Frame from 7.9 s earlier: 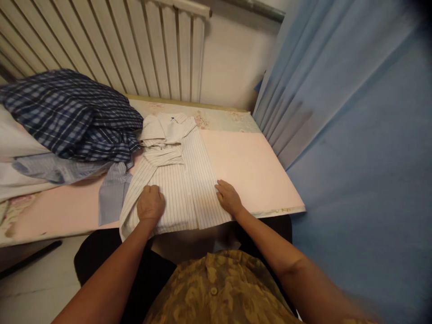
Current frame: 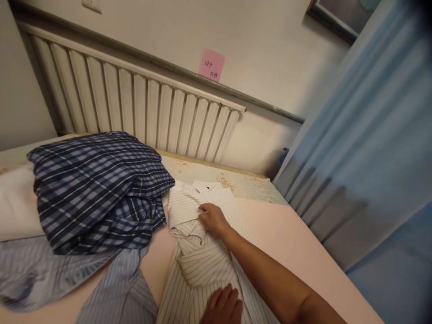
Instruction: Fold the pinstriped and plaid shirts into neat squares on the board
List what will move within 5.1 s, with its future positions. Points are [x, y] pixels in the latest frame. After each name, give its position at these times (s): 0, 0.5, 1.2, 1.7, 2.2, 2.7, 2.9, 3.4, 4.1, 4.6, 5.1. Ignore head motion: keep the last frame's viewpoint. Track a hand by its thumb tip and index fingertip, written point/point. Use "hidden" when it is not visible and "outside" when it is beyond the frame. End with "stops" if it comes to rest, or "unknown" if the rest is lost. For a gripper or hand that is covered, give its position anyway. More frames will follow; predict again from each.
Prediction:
white pinstriped shirt: [206, 252] [204, 257] [210, 263] [213, 268] [216, 264] [216, 267] [216, 272] [216, 270] [216, 265] [214, 261] [212, 268]
left hand: [241, 312]/[240, 302] [236, 314]/[239, 304] [230, 321]/[242, 308] [227, 317]/[240, 306] [224, 280]/[226, 286] unknown
right hand: [202, 214]/[199, 207] [209, 190]/[204, 190] [253, 176]/[250, 174] [271, 247]/[266, 246] [263, 293]/[262, 297] [260, 314]/outside [261, 323]/outside [284, 322]/[277, 309] [248, 318]/[241, 291] stops

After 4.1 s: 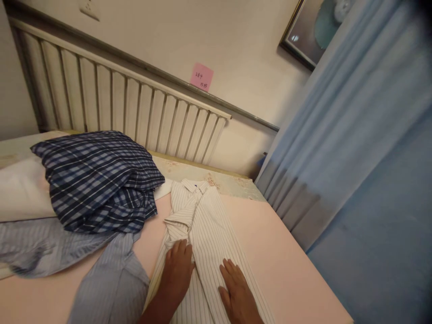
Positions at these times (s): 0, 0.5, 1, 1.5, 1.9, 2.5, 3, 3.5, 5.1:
white pinstriped shirt: [200, 248] [199, 245] [196, 248] [195, 248] [192, 251] [190, 251] [194, 256] [197, 261] [213, 269]
right hand: [225, 286]/[220, 266] [228, 285]/[221, 266] [227, 285]/[221, 265] [227, 285]/[221, 266] [206, 258]/[205, 246] [207, 226]/[207, 223] [238, 244]/[237, 251] [168, 289]/[171, 288] outside

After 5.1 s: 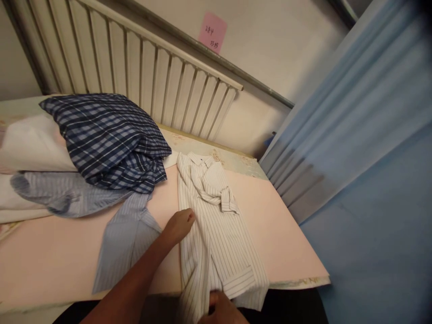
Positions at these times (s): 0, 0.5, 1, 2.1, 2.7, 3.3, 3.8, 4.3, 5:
white pinstriped shirt: [215, 227] [214, 230] [212, 223] [204, 210] [197, 199] [197, 199] [203, 200] [204, 205] [205, 205]
left hand: [192, 217]/[192, 222] [192, 217]/[193, 223] [201, 230]/[201, 234] [200, 233]/[201, 234] unknown
right hand: outside/[203, 307] [236, 317]/[225, 311] [238, 297]/[233, 295] [204, 192]/[203, 189] [184, 157]/[185, 160] [172, 152]/[172, 153] [211, 168]/[210, 167] [232, 198]/[228, 197] [248, 171]/[249, 173]

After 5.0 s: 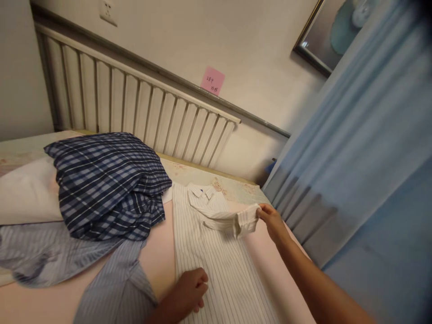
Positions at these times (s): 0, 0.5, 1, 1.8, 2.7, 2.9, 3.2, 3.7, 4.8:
white pinstriped shirt: [209, 252] [210, 251] [209, 251] [208, 251] [208, 250] [209, 251] [209, 250] [211, 256] [213, 261]
left hand: [206, 287]/[207, 286] [205, 289]/[207, 286] [207, 272]/[206, 274] [209, 263]/[206, 269] [209, 262]/[208, 267] [209, 263]/[208, 266] [208, 262]/[208, 266] [210, 262]/[209, 268] [201, 256]/[211, 262]
right hand: [256, 208]/[257, 210] [252, 165]/[255, 166] unknown

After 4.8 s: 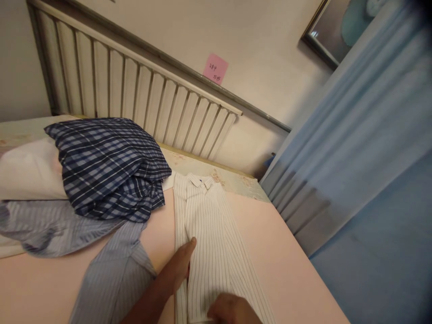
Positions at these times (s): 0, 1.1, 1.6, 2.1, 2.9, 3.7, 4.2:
white pinstriped shirt: [209, 243] [207, 240] [208, 239] [203, 234] [203, 229] [213, 251] [216, 260]
left hand: [198, 238]/[207, 245] [204, 248]/[202, 244] [206, 264]/[201, 250] [196, 255]/[192, 240] [197, 257]/[197, 249] [196, 252]/[191, 246] [200, 289]/[202, 272]
right hand: [211, 323]/[208, 321] [241, 265]/[235, 252] [218, 272]/[213, 253] [205, 208]/[202, 212] [190, 185]/[190, 184] [249, 287]/[242, 270] [250, 283]/[242, 269]

